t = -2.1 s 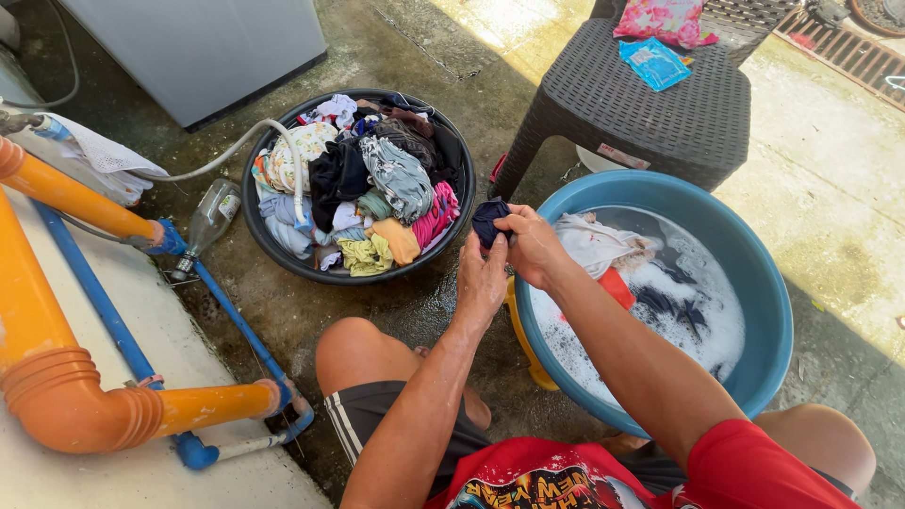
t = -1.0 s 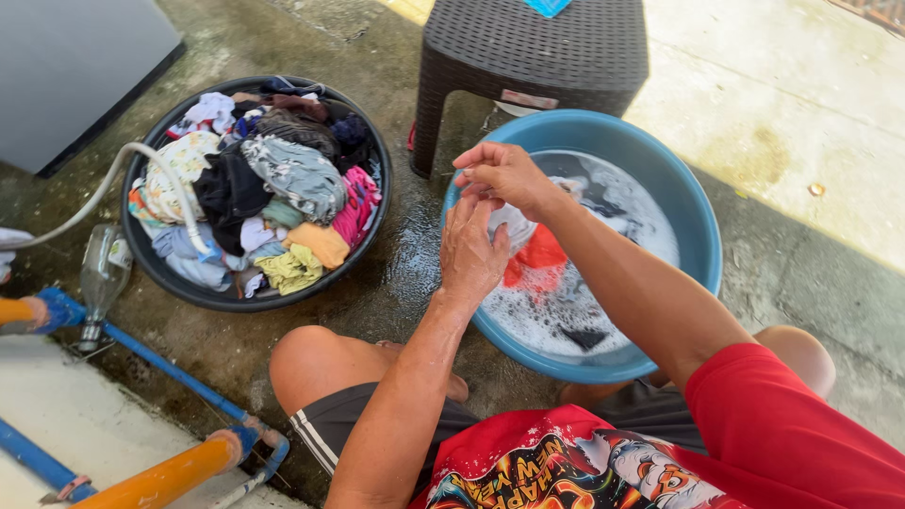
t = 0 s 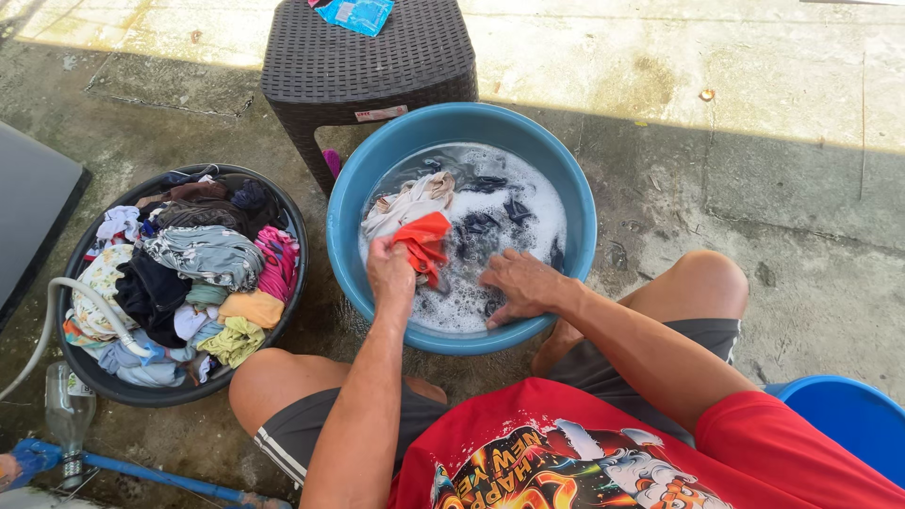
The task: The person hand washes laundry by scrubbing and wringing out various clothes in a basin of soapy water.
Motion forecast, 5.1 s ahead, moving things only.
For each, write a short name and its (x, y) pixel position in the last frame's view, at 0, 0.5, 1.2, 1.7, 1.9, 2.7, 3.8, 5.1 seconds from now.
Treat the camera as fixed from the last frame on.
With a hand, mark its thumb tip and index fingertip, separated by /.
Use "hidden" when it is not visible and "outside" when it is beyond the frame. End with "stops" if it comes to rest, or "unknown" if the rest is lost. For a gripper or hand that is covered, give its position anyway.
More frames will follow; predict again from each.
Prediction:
orange and off-white garment: (419, 233) (395, 226) (382, 221) (404, 207) stops
small black garment: (493, 303) (477, 257) (491, 245) (472, 283) (463, 280) (401, 253) (392, 245) (392, 245)
navy trousers with metal buttons: (484, 229) (484, 229) (484, 229) (484, 229) (484, 229) (459, 250) (488, 220) (447, 243)
left hand: (400, 241)/(400, 237) (367, 234)/(366, 233) (419, 250)/(379, 216) (454, 309)/(459, 252) (451, 304)/(451, 255) (415, 269)/(422, 258) (486, 303)/(468, 246) (462, 262)/(447, 243)
right hand: (493, 325)/(484, 285) (502, 245)/(500, 233) (499, 209)/(514, 196) (477, 295)/(476, 277) (463, 292)/(469, 280) (482, 269)/(497, 235) (501, 110)/(528, 91) (499, 264)/(482, 216)

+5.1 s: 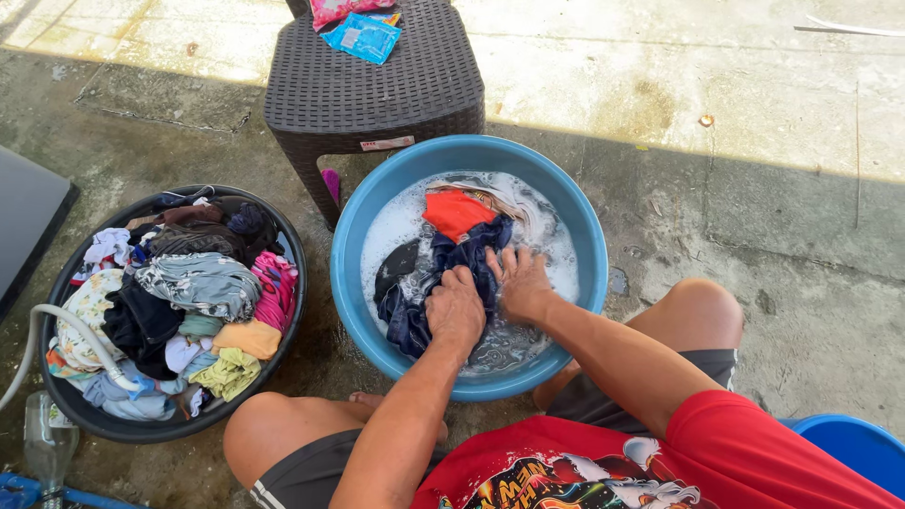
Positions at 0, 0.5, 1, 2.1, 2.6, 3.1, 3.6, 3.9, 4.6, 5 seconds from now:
navy trousers with metal buttons: (455, 276) (466, 293) (477, 238) (455, 288) (460, 288) (450, 307) (453, 261) (450, 221) (481, 252) (482, 270)
left hand: (471, 295)/(455, 276) (453, 273)/(452, 273) (407, 160)/(421, 140) (347, 230)/(343, 222) (430, 280)/(446, 299) (396, 299)/(426, 292) (374, 245)/(388, 230) (341, 203)/(348, 186) (468, 345)/(463, 335) (403, 273)/(418, 267)
right hand: (509, 297)/(491, 247) (518, 320)/(497, 255) (516, 288)/(539, 263) (520, 249)/(512, 210) (452, 363)/(446, 333) (486, 295)/(468, 248) (513, 137)/(516, 141) (579, 100)/(579, 96) (506, 323)/(504, 297) (502, 330)/(503, 305)

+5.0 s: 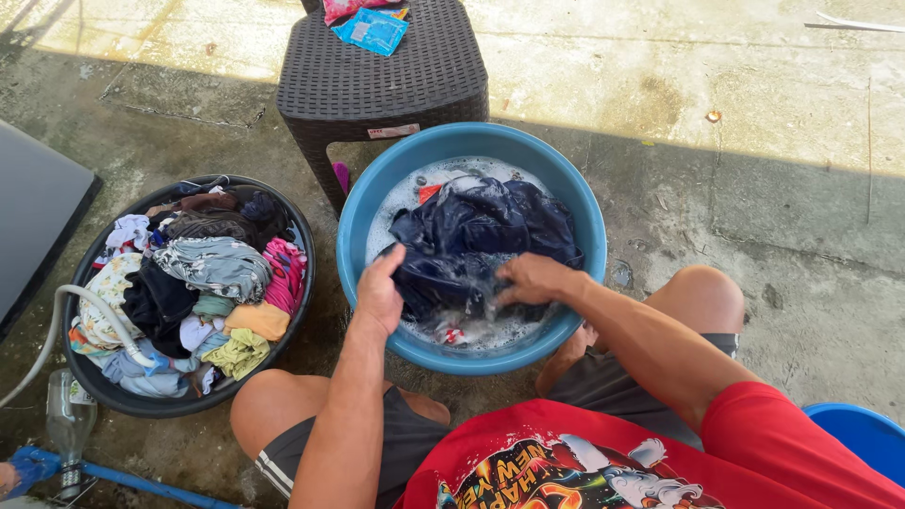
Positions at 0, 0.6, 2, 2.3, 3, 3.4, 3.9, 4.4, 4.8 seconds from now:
navy trousers with metal buttons: (477, 243) (485, 238) (478, 237) (459, 174) (485, 245) (486, 251) (475, 254) (492, 251) (468, 258)
left hand: (400, 245)/(414, 240) (464, 253)/(485, 255) (382, 219)/(407, 202) (305, 177)/(338, 142) (473, 319)/(457, 315) (416, 255)/(423, 253) (420, 238)/(446, 236) (464, 242)/(478, 246) (394, 216)/(409, 226)
right hand: (496, 303)/(498, 281) (463, 235)/(477, 248) (534, 121)/(525, 131) (573, 39)/(561, 51) (502, 314)/(495, 285) (506, 301)/(498, 268) (492, 214)/(468, 213) (437, 297)/(451, 294) (519, 193)/(535, 197)

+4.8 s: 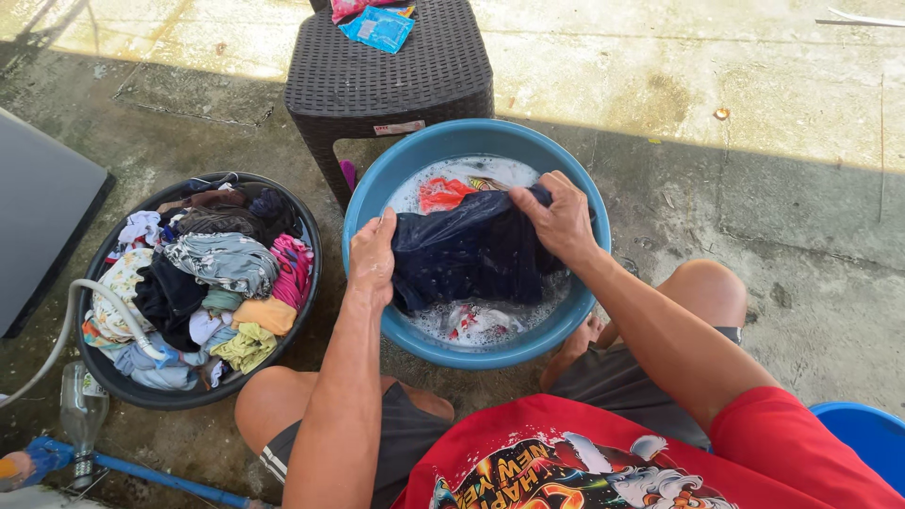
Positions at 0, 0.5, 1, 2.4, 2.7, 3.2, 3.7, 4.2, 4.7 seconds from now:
navy trousers with metal buttons: (468, 252) (491, 249) (482, 258) (487, 277) (494, 276) (491, 279) (471, 160) (471, 214) (474, 198)
left hand: (395, 210)/(410, 221) (477, 319)/(458, 315) (425, 251)/(442, 261) (460, 280)/(427, 263) (442, 284)/(441, 284) (459, 276)/(461, 277) (396, 175)/(412, 158) (410, 249)/(403, 250) (464, 307)/(458, 307)
right hand: (518, 186)/(534, 191) (500, 304)/(501, 299) (520, 234)/(507, 223) (495, 247)/(506, 232) (539, 202)/(538, 206) (516, 227)/(509, 224) (536, 83)/(521, 66) (513, 225)/(520, 187) (513, 298)/(503, 259)

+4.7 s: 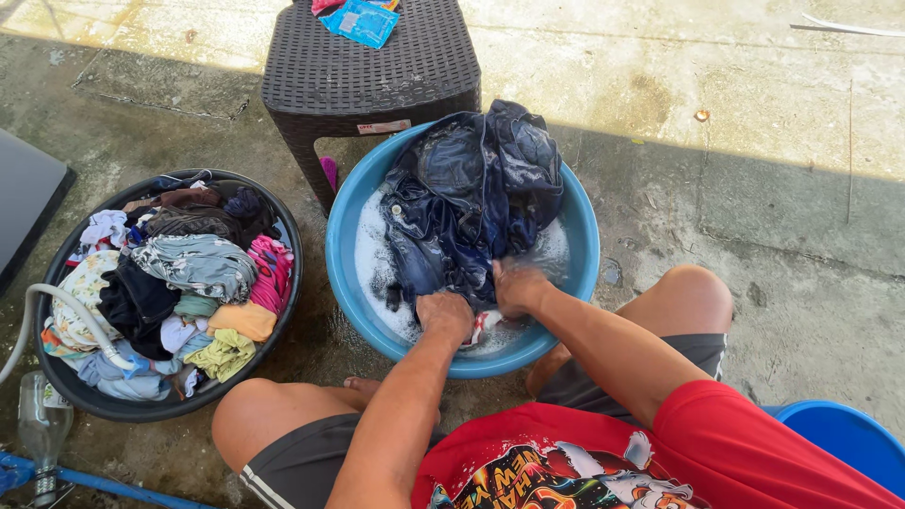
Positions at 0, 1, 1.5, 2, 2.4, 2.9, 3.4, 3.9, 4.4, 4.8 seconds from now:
navy trousers with metal buttons: (471, 198) (475, 194) (488, 207) (465, 216) (481, 212) (476, 217) (502, 206) (504, 208) (491, 226) (492, 205)
left hand: (459, 309)/(453, 308) (398, 235)/(418, 235) (459, 240)/(478, 252) (385, 200)/(400, 200) (477, 319)/(460, 311) (415, 247)/(428, 248) (470, 247)/(484, 250) (486, 243)/(500, 249) (430, 257)/(432, 269) (465, 300)/(460, 301)
right hand: (508, 301)/(499, 261) (507, 219)/(483, 203) (451, 278)/(457, 271) (521, 202)/(545, 197) (513, 288)/(514, 263) (497, 282)/(512, 261) (463, 245)/(475, 252) (489, 220)/(503, 232) (488, 254)/(513, 245) (490, 296)/(506, 274)

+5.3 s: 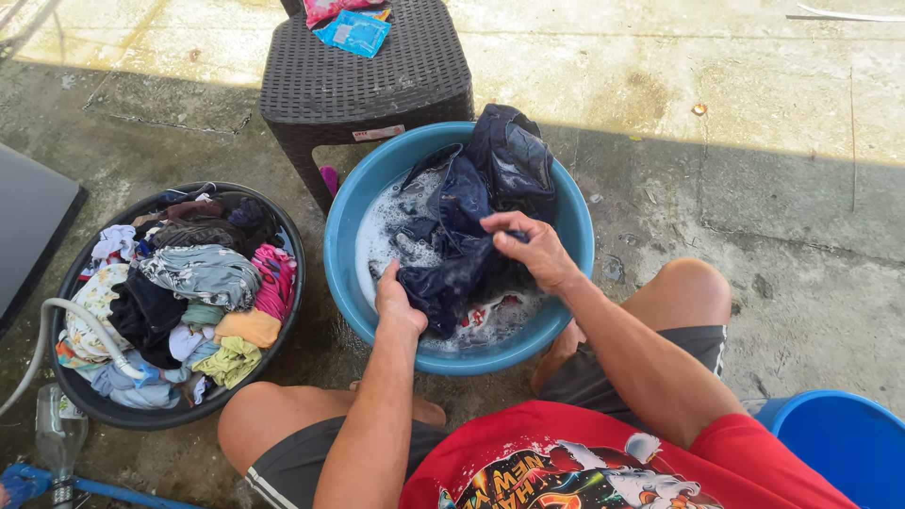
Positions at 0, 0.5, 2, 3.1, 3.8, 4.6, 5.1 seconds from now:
navy trousers with metal buttons: (471, 219) (484, 193) (441, 258) (432, 219) (485, 225) (463, 248) (464, 249)
left hand: (395, 258)/(416, 256) (457, 248)/(480, 254) (344, 272)/(355, 259) (343, 160)/(352, 153) (435, 274)/(430, 280) (379, 220)/(392, 231) (376, 222)/(407, 224)
right hand: (492, 237)/(483, 224) (454, 254)/(463, 261) (477, 258)/(479, 238) (527, 123)/(525, 118) (455, 271)/(466, 257) (463, 241)/(470, 242) (484, 215)/(469, 199)

